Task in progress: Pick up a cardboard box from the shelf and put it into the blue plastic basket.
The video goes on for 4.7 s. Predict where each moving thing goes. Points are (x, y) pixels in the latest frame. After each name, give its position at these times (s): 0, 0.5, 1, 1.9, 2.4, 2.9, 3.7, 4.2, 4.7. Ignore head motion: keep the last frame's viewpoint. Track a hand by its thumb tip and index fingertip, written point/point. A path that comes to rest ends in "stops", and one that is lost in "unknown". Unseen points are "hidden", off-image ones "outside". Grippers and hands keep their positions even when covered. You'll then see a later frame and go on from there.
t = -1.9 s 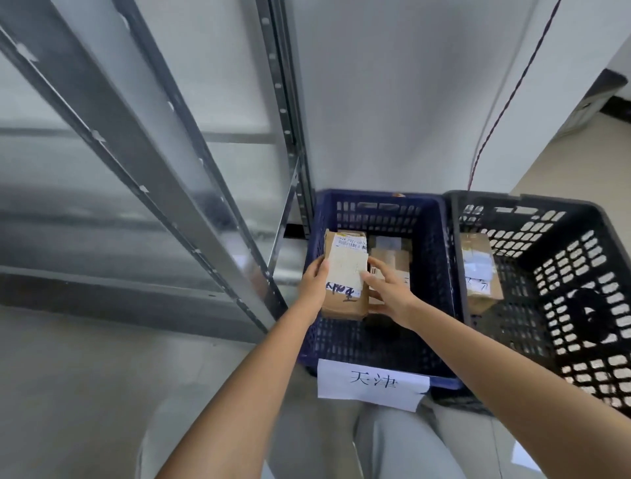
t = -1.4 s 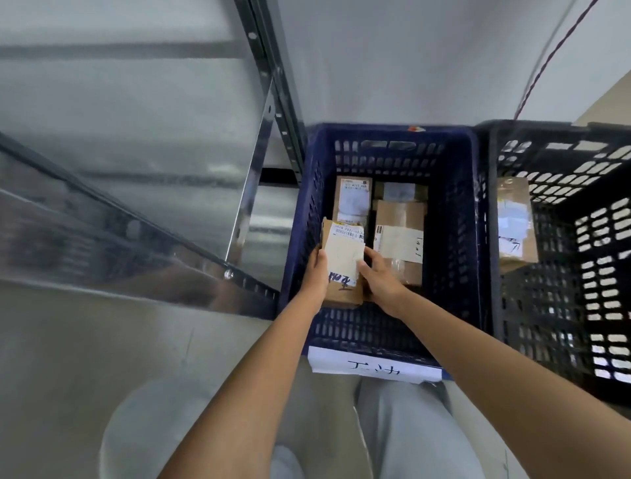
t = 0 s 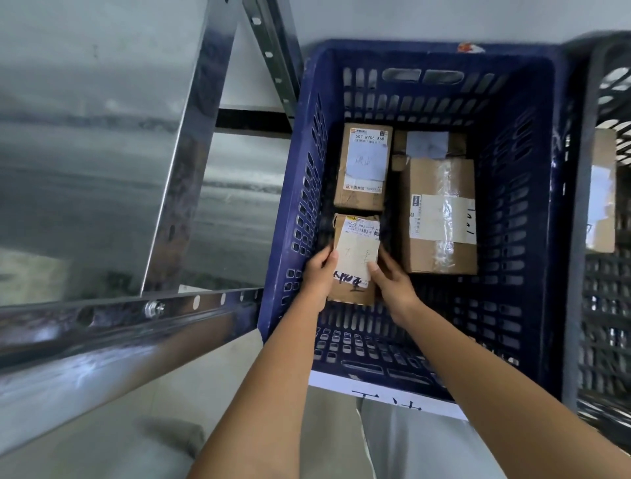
narrow cardboard box with white label and dark handwriting: (355, 259) (354, 258) (354, 255) outside outside outside outside hidden hidden
left hand: (335, 251)/(332, 244) (333, 247)/(334, 240) (337, 242)/(324, 225) unknown
right hand: (367, 264)/(376, 246) (366, 261)/(376, 243) (354, 256)/(382, 234) unknown

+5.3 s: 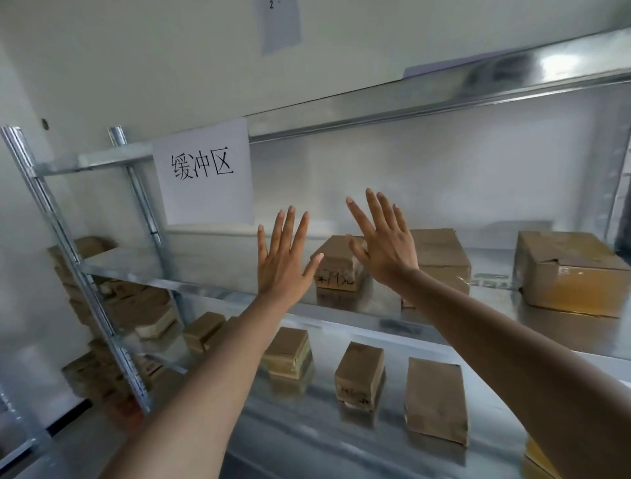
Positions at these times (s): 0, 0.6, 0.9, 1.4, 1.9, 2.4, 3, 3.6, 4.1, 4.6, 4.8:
small cardboard box with white label and writing on its end: (338, 263) (338, 263) (338, 263) (337, 258) (332, 241) (332, 239) (331, 236) (330, 231) (333, 235) (328, 233) (326, 232)
left hand: (319, 251)/(303, 214) (314, 245)/(309, 213) (314, 237)/(307, 213) (317, 248)/(316, 256) (310, 242)/(320, 226) (320, 221)/(324, 240) (318, 224)/(325, 241) (312, 225)/(318, 241) (307, 226)/(308, 210) (307, 228)/(311, 223) (302, 227)/(303, 215)
right hand: (349, 234)/(354, 199) (347, 229)/(362, 206) (347, 233)/(368, 215) (349, 255)/(348, 250) (341, 235)/(349, 227) (337, 245)/(363, 235) (333, 241)/(349, 227) (340, 232)/(350, 222) (332, 236)/(359, 225) (353, 241)/(353, 230) (351, 241)/(351, 226)

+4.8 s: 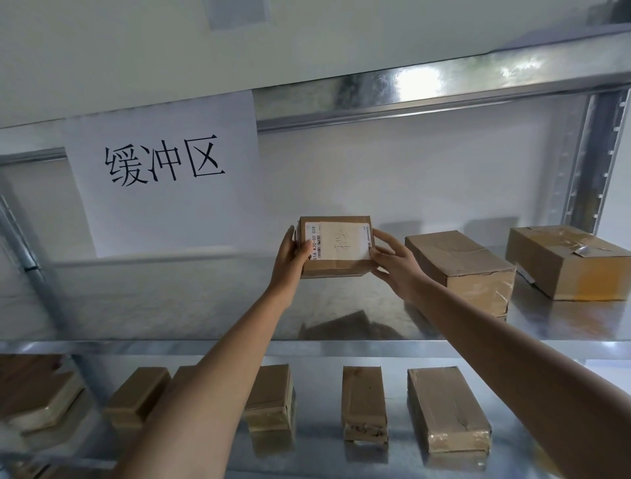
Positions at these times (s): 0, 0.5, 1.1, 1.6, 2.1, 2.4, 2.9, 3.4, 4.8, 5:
small cardboard box with white label and writing on its end: (336, 246) (341, 245) (353, 229) (424, 229) (606, 247) outside outside outside outside outside
left hand: (311, 243)/(305, 227) (314, 243)/(311, 230) (322, 224)/(321, 212) (392, 218)/(398, 208) (542, 227)/(554, 213) outside outside outside outside outside
right hand: (372, 254)/(368, 236) (375, 246)/(370, 231) (391, 233)/(387, 218) (474, 238)/(473, 220) outside outside unknown

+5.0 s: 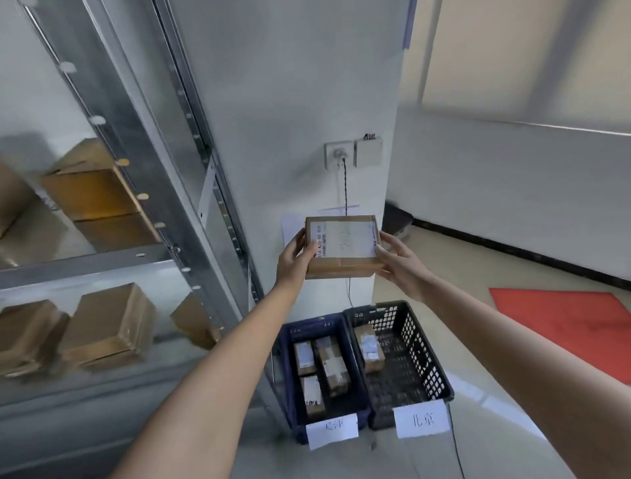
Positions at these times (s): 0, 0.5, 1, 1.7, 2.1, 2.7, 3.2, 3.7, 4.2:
small cardboard box with white label and writing on its end: (342, 246) (332, 235) (321, 252) (343, 323) (324, 362) (316, 359) (308, 340) stops
left hand: (319, 240)/(314, 230) (313, 232)/(308, 226) (302, 248)/(291, 244) (322, 322)/(311, 314) (309, 359)/(300, 354) (302, 360)/(300, 358) (296, 343)/(293, 342) stops
right hand: (374, 250)/(374, 234) (358, 240)/(358, 229) (347, 253)/(343, 241) (362, 318)/(355, 303) (339, 359)/(336, 347) (329, 358)/(327, 348) (319, 340)/(318, 334) (313, 340)/(315, 336) (315, 345)/(318, 341)

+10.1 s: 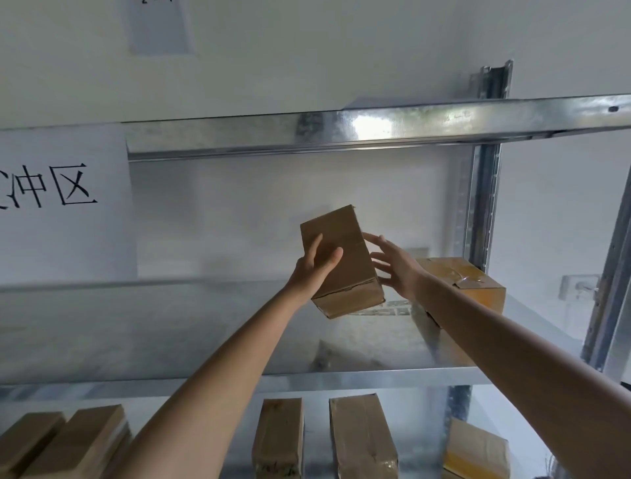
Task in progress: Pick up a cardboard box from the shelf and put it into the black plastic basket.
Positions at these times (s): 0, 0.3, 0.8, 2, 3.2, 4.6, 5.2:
larger cardboard box with label marked 1186: (341, 261) (344, 254) (329, 259) (317, 259) (330, 255) (362, 264) (452, 282)
left hand: (343, 246)/(323, 233) (343, 250)/(320, 238) (324, 253)/(318, 250) (318, 244)/(298, 245) (303, 249)/(306, 242) (332, 257)/(333, 249) (408, 268)/(416, 262)
right hand: (374, 235)/(363, 237) (374, 257)/(376, 244) (353, 266)/(348, 248) (353, 269)/(345, 263) (357, 262)/(348, 254) (391, 270)/(382, 264) (492, 299)/(479, 286)

